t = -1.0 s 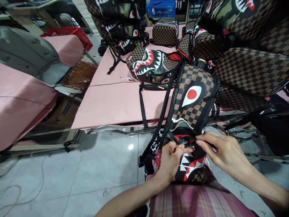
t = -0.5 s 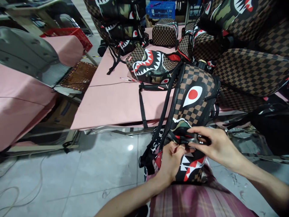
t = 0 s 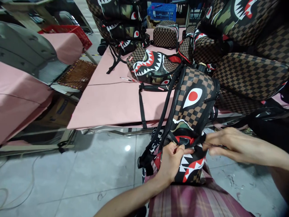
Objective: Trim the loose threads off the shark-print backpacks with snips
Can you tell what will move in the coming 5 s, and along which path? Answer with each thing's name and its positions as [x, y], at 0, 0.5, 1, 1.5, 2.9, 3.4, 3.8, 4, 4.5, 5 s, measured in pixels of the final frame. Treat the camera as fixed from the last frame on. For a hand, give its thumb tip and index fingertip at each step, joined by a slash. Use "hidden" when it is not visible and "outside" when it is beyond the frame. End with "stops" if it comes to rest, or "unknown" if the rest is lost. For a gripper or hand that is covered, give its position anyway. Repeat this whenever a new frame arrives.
shark-print checkered and camo backpack: [187, 125] [188, 124] [187, 124] [187, 123] [169, 124] [171, 123] [203, 121] [187, 123] [194, 126] [175, 127]
small dark thread snips: [211, 145] [195, 140] [193, 133] [203, 155] [218, 101] [200, 117] [222, 105] [193, 124] [208, 107] [186, 121]
left hand: [186, 145]/[185, 151] [185, 145]/[187, 146] [186, 144]/[183, 151] [185, 142]/[187, 153] [160, 121]/[159, 114] [148, 124]/[150, 123] unknown
right hand: [206, 147]/[203, 147] [202, 126]/[191, 128] [201, 125]/[194, 128] [202, 144]/[190, 144] [210, 106]/[208, 99] [196, 114]/[192, 117] [209, 111]/[206, 96] [187, 127]/[186, 111] [196, 111]/[190, 104] [181, 123]/[175, 119]

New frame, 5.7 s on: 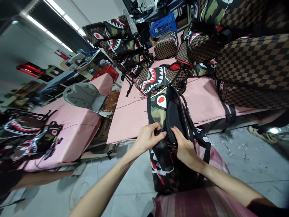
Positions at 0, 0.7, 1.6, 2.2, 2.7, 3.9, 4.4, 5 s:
shark-print checkered and camo backpack: [171, 140] [180, 140] [179, 139] [177, 139] [175, 141] [177, 135] [177, 132] [177, 132]
small dark thread snips: [174, 146] [205, 143] [185, 134] [186, 128] [186, 137] [195, 164] [197, 152] [178, 138]
left hand: [165, 133]/[159, 134] [182, 136]/[172, 128] [182, 126]/[178, 120] [181, 126]/[177, 119] [176, 126]/[174, 122] [174, 142]/[175, 150] [177, 145]/[169, 153] [178, 145]/[174, 152]
right hand: [176, 147]/[172, 129] [206, 145]/[200, 133] [182, 136]/[182, 130] [179, 136]/[183, 131] [178, 140]/[181, 141] [187, 153]/[182, 151] [189, 144]/[184, 143] [180, 139]/[180, 141]

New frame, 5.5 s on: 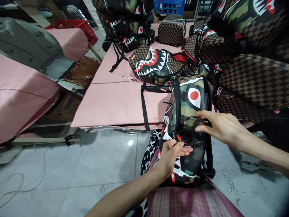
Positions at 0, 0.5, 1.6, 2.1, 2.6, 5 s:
shark-print checkered and camo backpack: [187, 130] [188, 130] [187, 130] [188, 129] [188, 131] [175, 105]
small dark thread snips: [204, 121] [195, 134] [194, 133] [201, 122] [212, 119] [200, 100]
left hand: [187, 141]/[181, 148] [187, 143]/[180, 149] [187, 142]/[179, 149] [187, 143]/[181, 149] [188, 139]/[184, 148] [123, 76]/[125, 77]
right hand: [196, 127]/[195, 120] [195, 135]/[195, 137] [195, 135]/[194, 138] [194, 130]/[191, 127] [205, 118]/[203, 115] [204, 90]/[195, 96]

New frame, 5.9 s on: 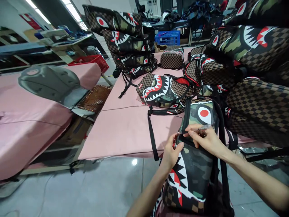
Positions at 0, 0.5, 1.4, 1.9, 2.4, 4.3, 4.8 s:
shark-print checkered and camo backpack: [196, 157] [198, 156] [199, 155] [199, 155] [199, 155] [193, 150] [193, 150]
small dark thread snips: [201, 134] [198, 137] [199, 143] [199, 144] [199, 145] [229, 139] hidden
clear pen with black tip: [197, 130] [207, 137] [208, 143] [208, 143] [207, 144] hidden [138, 107]
right hand: [189, 132]/[187, 133] [187, 137]/[189, 137] [187, 140]/[189, 141] [188, 141]/[189, 141] [188, 141]/[189, 142] [217, 137]/[213, 133] unknown

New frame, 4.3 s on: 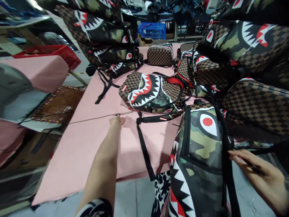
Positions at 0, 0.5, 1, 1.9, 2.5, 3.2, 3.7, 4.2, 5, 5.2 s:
shark-print checkered and camo backpack: [199, 163] [199, 163] [197, 183] [255, 166] [277, 182] outside outside hidden outside outside
small dark thread snips: [254, 167] hidden hidden outside outside hidden hidden hidden outside outside

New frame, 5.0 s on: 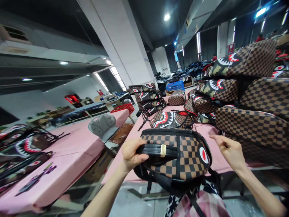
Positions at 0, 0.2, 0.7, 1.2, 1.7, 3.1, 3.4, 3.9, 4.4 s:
shark-print checkered and camo backpack: [174, 160] [174, 157] [183, 138] [179, 139] [178, 136] [177, 138] [178, 138] [179, 140] [182, 139]
small dark thread snips: [225, 145] [219, 149] [221, 134] [223, 118] [213, 122] hidden hidden hidden hidden
left hand: [146, 157]/[146, 147] [155, 144]/[152, 140] [189, 102]/[185, 113] [183, 104]/[177, 115] [190, 132]/[187, 121] [190, 146]/[184, 120] [192, 147]/[180, 135] [168, 111]/[166, 116] [168, 108]/[170, 115]
right hand: [212, 139]/[206, 137] [210, 141]/[205, 138] [187, 139]/[192, 131] [207, 119]/[211, 123] [202, 117]/[206, 123] [170, 113]/[169, 114] [168, 110]/[171, 113] [168, 110]/[173, 112] [183, 108]/[190, 110]

